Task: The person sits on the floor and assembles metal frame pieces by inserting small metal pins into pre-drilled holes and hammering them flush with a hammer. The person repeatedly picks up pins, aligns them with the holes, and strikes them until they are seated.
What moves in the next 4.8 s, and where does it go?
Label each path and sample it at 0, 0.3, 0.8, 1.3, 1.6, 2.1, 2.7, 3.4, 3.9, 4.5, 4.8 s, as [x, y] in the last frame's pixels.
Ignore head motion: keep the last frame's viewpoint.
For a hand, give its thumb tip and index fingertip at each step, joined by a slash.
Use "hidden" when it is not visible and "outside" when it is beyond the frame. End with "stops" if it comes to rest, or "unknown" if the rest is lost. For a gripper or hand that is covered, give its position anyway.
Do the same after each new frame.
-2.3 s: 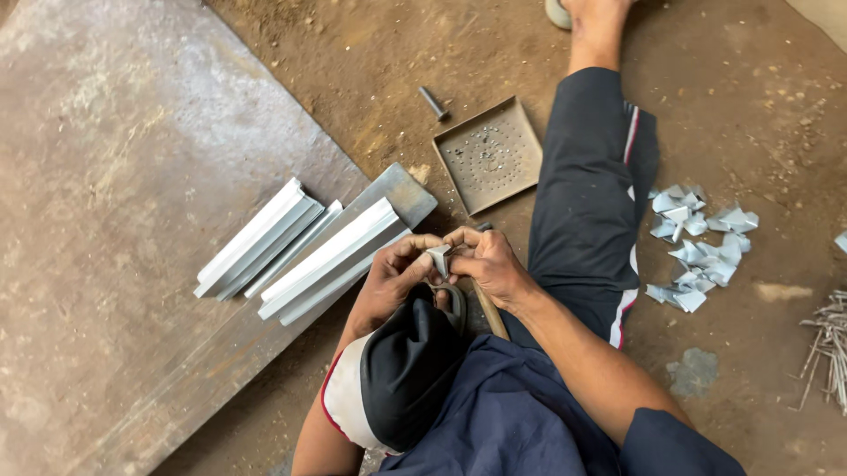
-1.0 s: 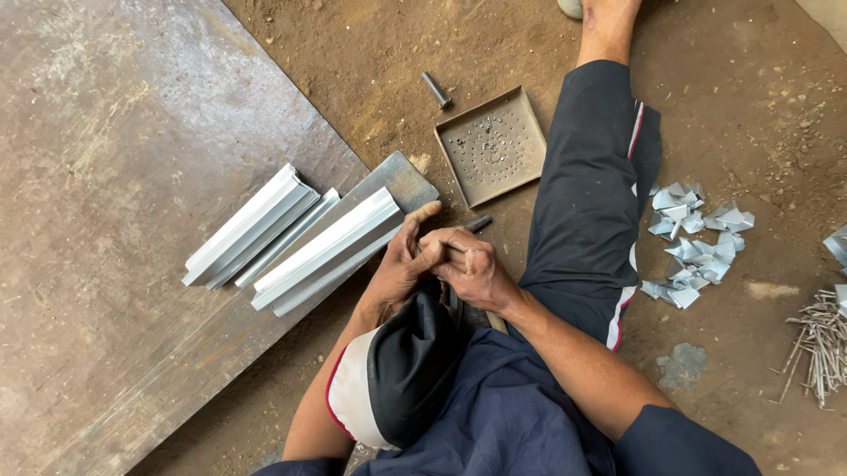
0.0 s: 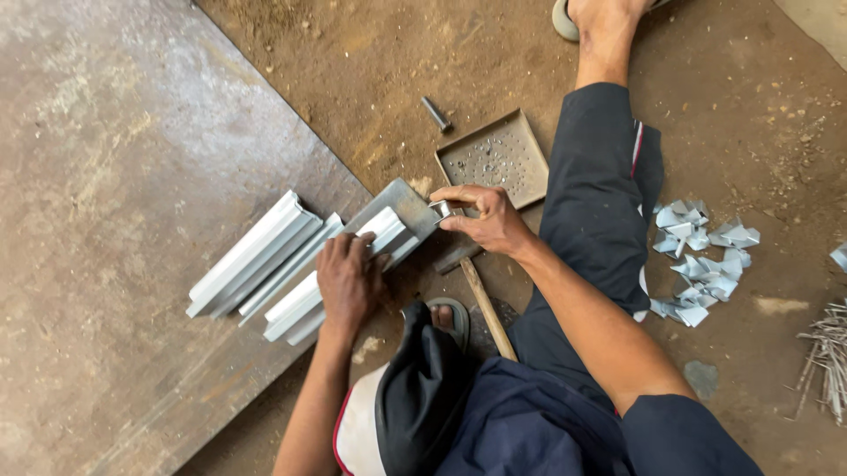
wooden-handled hammer: [480, 296] [480, 296] [480, 296] [483, 289] [508, 267] [485, 226] [478, 301] stops
long folded metal frame piece: [339, 275] [360, 252] [357, 254] [362, 252] [362, 250] [363, 251] [358, 249] [374, 240] [371, 230] [348, 228] [338, 220]
small metal corner bracket: [443, 210] [431, 197] hidden hidden hidden hidden hidden hidden hidden hidden hidden
small metal pin: hidden hidden hidden hidden hidden hidden hidden hidden hidden [422, 206] [408, 191]
left hand: [391, 254]/[374, 232] [409, 235]/[388, 212] [406, 233]/[390, 212] [426, 214]/[415, 177] [421, 202]/[409, 176] [415, 202]/[406, 173] [416, 209]/[418, 183] [416, 210]/[410, 193] [401, 172]/[402, 156] [402, 161]/[410, 166] [389, 150]/[400, 168]
right hand: [442, 224]/[434, 198] [436, 216]/[419, 192] [424, 227]/[424, 193] [469, 295]/[484, 295] [496, 265]/[500, 278] [478, 236]/[491, 255] [501, 201]/[501, 206] [517, 169]/[516, 179] [455, 212]/[455, 210] [424, 207]/[423, 205] [410, 192]/[410, 190]

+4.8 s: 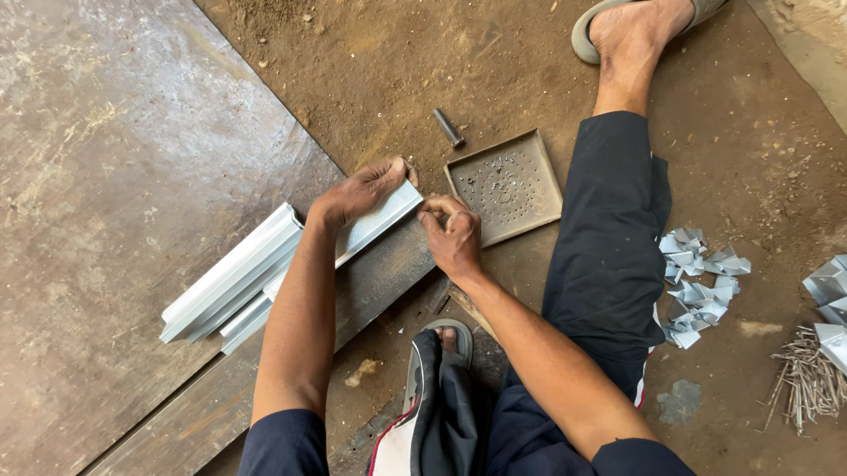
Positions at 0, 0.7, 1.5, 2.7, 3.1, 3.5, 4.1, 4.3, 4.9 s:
wooden-handled hammer: [474, 315] [495, 328] [475, 267] [470, 239] [552, 277] [535, 282] [526, 248] [531, 249] [535, 315]
long folded metal frame piece: [347, 242] [354, 250] [351, 255] [354, 251] [336, 248] [397, 310] [396, 302] stops
left hand: [403, 166]/[410, 184] [418, 182]/[424, 185] [421, 177]/[428, 179] [411, 165]/[414, 166] [415, 233]/[411, 191] [439, 270]/[455, 242] [429, 272]/[446, 240] stops
right hand: [423, 212]/[423, 210] [486, 343]/[502, 339] [482, 280]/[482, 281] [480, 256]/[487, 270] [535, 294]/[539, 312] [519, 300]/[537, 320] [511, 267]/[531, 284] [511, 266]/[529, 280] [518, 325]/[536, 338]

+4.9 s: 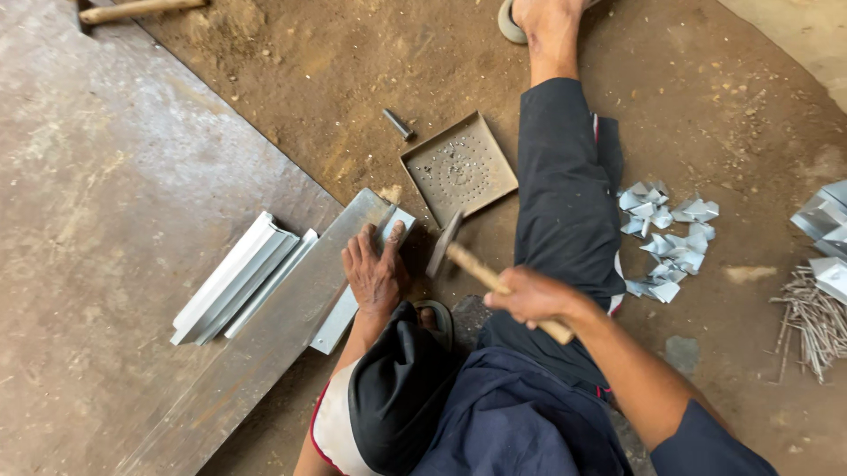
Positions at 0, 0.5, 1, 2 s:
wooden-handled hammer: [490, 280] [466, 290] stops
left hand: [392, 251]/[398, 221] [394, 251]/[398, 222] [396, 250]/[397, 221] [408, 274]/[421, 242]
right hand: [484, 296]/[504, 306] [455, 176]/[452, 179] [446, 167]/[443, 172] [407, 224]/[402, 220]

